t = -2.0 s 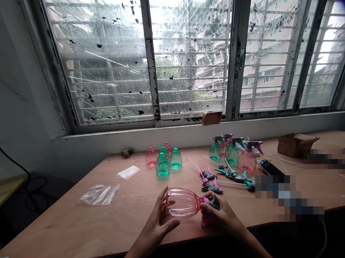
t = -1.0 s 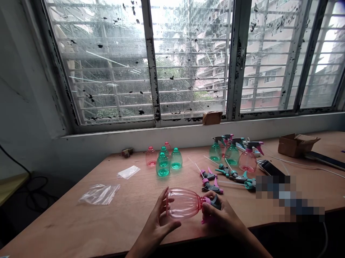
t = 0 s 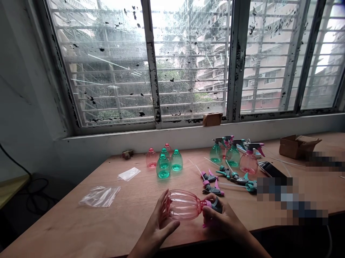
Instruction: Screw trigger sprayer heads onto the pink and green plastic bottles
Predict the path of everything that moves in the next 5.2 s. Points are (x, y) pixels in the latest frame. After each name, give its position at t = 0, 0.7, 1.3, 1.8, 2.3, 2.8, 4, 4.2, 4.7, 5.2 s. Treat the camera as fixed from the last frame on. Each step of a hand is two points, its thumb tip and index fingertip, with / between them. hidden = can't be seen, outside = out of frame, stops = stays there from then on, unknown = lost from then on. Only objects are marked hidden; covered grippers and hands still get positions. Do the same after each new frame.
left hand: (175, 219)/(167, 191) (177, 222)/(169, 192) (179, 225)/(167, 191) (176, 220)/(168, 190) (177, 219)/(168, 191) (176, 219)/(169, 191) (177, 222)/(169, 191) (177, 221)/(168, 191) (175, 218)/(168, 191) (175, 221)/(170, 192)

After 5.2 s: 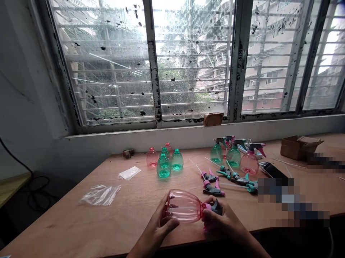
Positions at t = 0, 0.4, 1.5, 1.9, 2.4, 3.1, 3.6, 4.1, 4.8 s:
pink plastic bottle: (185, 206) (185, 207) (182, 216) (181, 214) (172, 206) (190, 219) (248, 166) (231, 162) (227, 158)
pink and grey trigger sprayer head: (215, 210) (215, 210) (213, 222) (209, 216) (204, 204) (222, 199) (264, 159) (234, 156) (231, 146)
left hand: (175, 220)/(170, 191) (177, 224)/(169, 191) (169, 207)/(176, 203) (173, 210)/(174, 201) (158, 201)/(167, 197) (182, 235)/(185, 202) (182, 227)/(187, 208) (181, 226)/(186, 207) (183, 229)/(186, 209)
right hand: (204, 209)/(204, 209) (204, 210)/(205, 209) (203, 218)/(199, 223) (204, 203)/(206, 220) (238, 220)/(201, 206) (209, 222)/(199, 203) (251, 169)/(256, 163) (233, 163)/(237, 157) (226, 163)/(235, 156)

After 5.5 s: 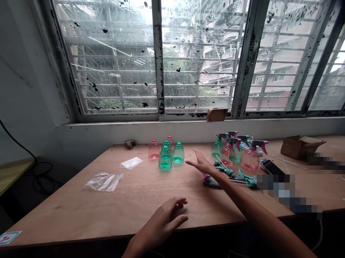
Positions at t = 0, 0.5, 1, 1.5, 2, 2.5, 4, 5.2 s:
green plastic bottle: (178, 153) (178, 160) (187, 203) (185, 194) (179, 193) (171, 186) (189, 197) (189, 199)
teal and grey trigger sprayer head: (251, 182) (251, 182) (251, 182) (250, 184) (218, 197) (226, 196) (219, 197) (220, 199)
left hand: (186, 218)/(188, 202) (185, 215)/(186, 196) (188, 230)/(178, 188) (183, 210)/(175, 189) (167, 188)/(169, 182) (156, 184)/(164, 182) (183, 216)/(170, 180) (185, 216)/(174, 181)
right hand: (187, 161)/(191, 148) (177, 156)/(179, 151) (197, 203)/(198, 187) (241, 187)/(240, 180) (224, 184)/(219, 177) (224, 185)/(221, 188) (207, 202)/(206, 193) (207, 204)/(206, 196)

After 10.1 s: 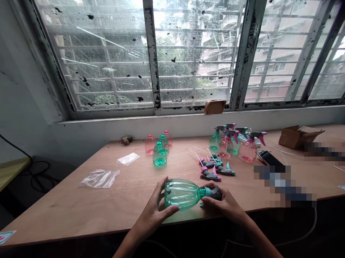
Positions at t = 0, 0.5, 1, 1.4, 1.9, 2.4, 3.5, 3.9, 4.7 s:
left hand: (177, 204)/(169, 177) (177, 207)/(169, 177) (177, 207)/(170, 178) (177, 205)/(169, 176) (177, 209)/(169, 176) (179, 212)/(169, 176) (178, 208)/(169, 175) (179, 212)/(168, 175) (179, 212)/(167, 175)

